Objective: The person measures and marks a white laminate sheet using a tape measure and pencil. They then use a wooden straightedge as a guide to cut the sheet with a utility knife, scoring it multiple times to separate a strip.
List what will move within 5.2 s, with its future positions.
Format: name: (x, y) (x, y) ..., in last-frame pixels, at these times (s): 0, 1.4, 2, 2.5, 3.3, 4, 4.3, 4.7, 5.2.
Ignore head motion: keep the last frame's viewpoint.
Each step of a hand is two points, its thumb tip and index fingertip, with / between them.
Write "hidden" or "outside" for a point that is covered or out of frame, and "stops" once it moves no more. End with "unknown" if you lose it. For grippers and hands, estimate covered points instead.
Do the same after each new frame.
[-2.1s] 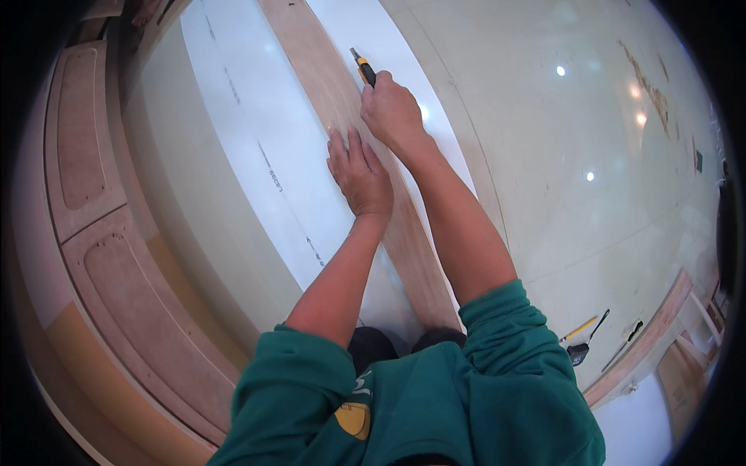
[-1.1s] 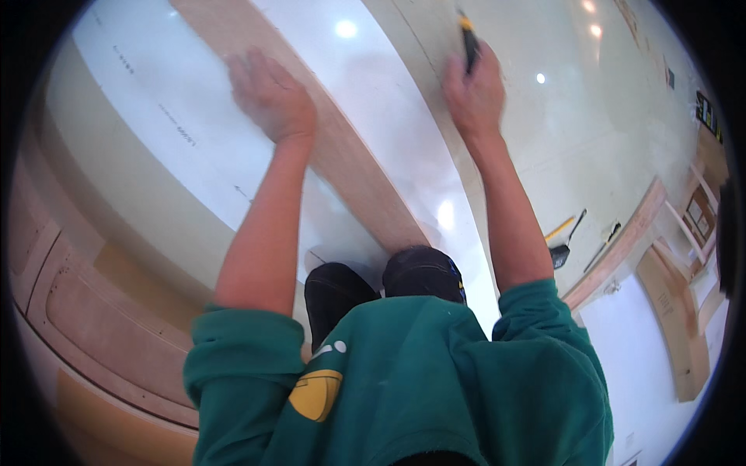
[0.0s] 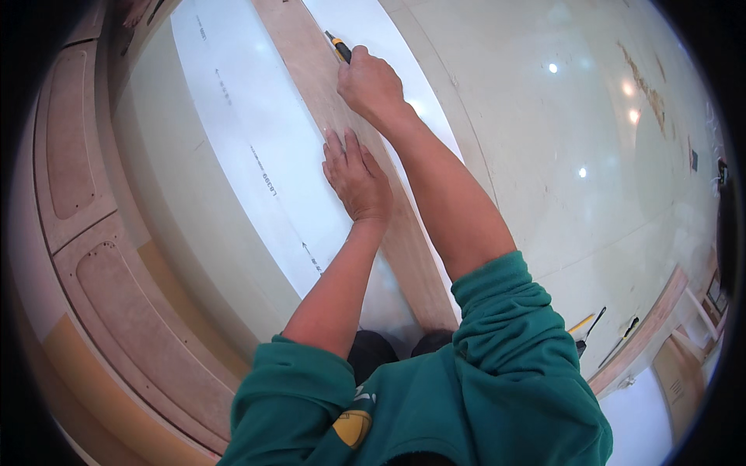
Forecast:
black and yellow utility knife: (342, 49) (382, 131) (432, 243) (393, 120) (348, 64) (407, 184) (433, 242) (387, 101) (352, 70)
right hand: (348, 70)/(359, 69) (385, 161)/(397, 156) (432, 267)/(444, 263) (395, 146)/(409, 142) (357, 96)/(367, 84) (413, 210)/(422, 207) (434, 264)/(444, 261) (387, 124)/(402, 124) (360, 97)/(368, 91)

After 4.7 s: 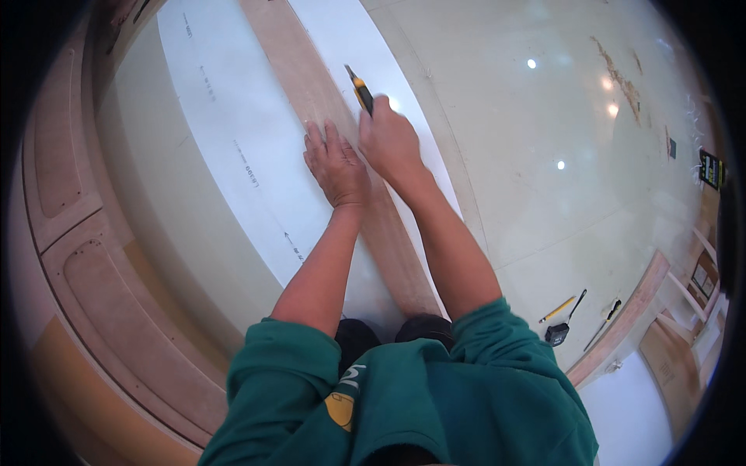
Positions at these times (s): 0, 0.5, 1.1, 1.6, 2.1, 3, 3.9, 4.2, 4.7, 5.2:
black and yellow utility knife: (364, 94) (331, 67) (347, 101) (393, 195) (402, 162) (338, 85) (420, 231) (359, 90) (340, 86) (405, 218)
right hand: (364, 116)/(378, 116) (338, 92)/(346, 86) (354, 129)/(364, 122) (399, 216)/(408, 214) (396, 188)/(410, 184) (344, 116)/(355, 107) (420, 242)/(431, 240) (358, 112)/(371, 112) (345, 118)/(357, 110) (410, 238)/(418, 234)

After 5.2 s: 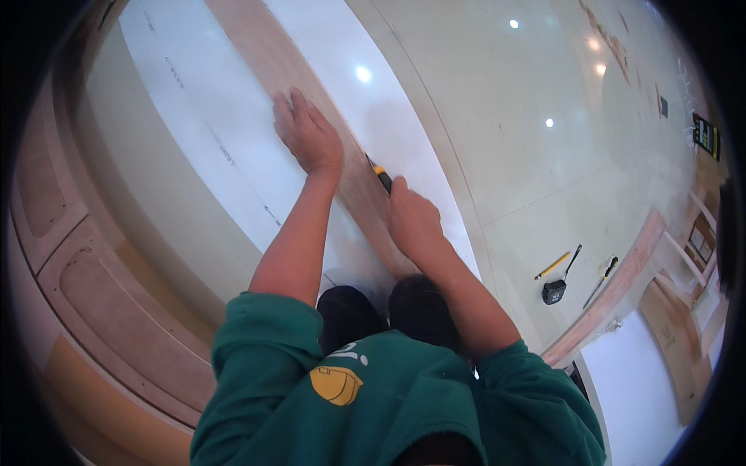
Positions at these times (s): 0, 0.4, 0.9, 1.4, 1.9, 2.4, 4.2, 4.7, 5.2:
black and yellow utility knife: (384, 178) (386, 73) outside (374, 6) (490, 147) (487, 141) (531, 218) stops
long wooden straightedge: (310, 107) (310, 107) (310, 107) (310, 107) (310, 107) (334, 115) (346, 337) stops
white laminate sheet: (268, 142) (268, 142) (268, 131) (270, 139) (280, 155) (280, 155) (382, 236) (370, 238) (369, 231)
left hand: (310, 105)/(296, 91) (307, 106)/(293, 92) (310, 107)/(295, 93) (308, 105)/(293, 92) (337, 113)/(285, 98) (332, 109)/(280, 97) (354, 266)/(335, 253) (327, 265)/(305, 258) (323, 284)/(301, 283)
right hand: (390, 198)/(399, 194) (383, 94)/(398, 93) (344, 11)/(350, 1) (370, 12)/(383, 4) (482, 155)/(498, 142) (479, 150)/(495, 138) (464, 236)/(447, 225) (457, 236)/(448, 226) (463, 237)/(446, 231)

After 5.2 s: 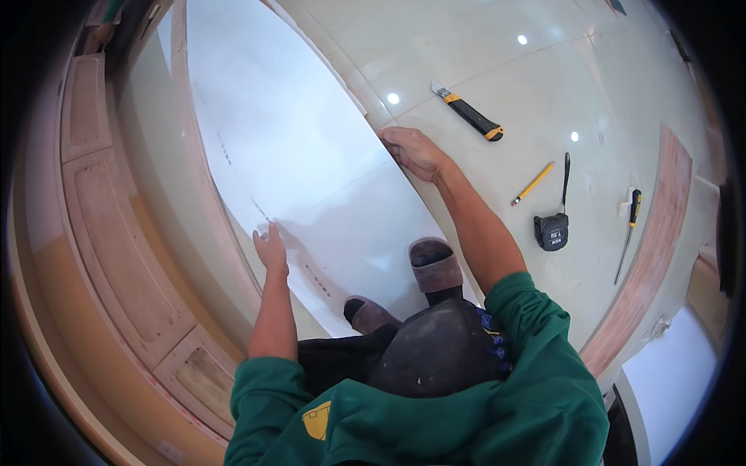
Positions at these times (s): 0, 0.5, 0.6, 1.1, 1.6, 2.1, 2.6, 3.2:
left hand: (270, 224)/(257, 231) (280, 222)/(265, 225) (281, 222)/(265, 224) (289, 222)/(270, 222) (307, 206)/(282, 192) (356, 199)/(324, 170) (358, 200)/(326, 171) (325, 197)/(313, 173)
right hand: (381, 135)/(367, 137) (379, 134)/(383, 122) (379, 132)/(379, 123) (398, 155)/(376, 131) (406, 160)/(389, 140) (408, 157)/(391, 137) (389, 162)/(380, 126) (386, 181)/(377, 136)

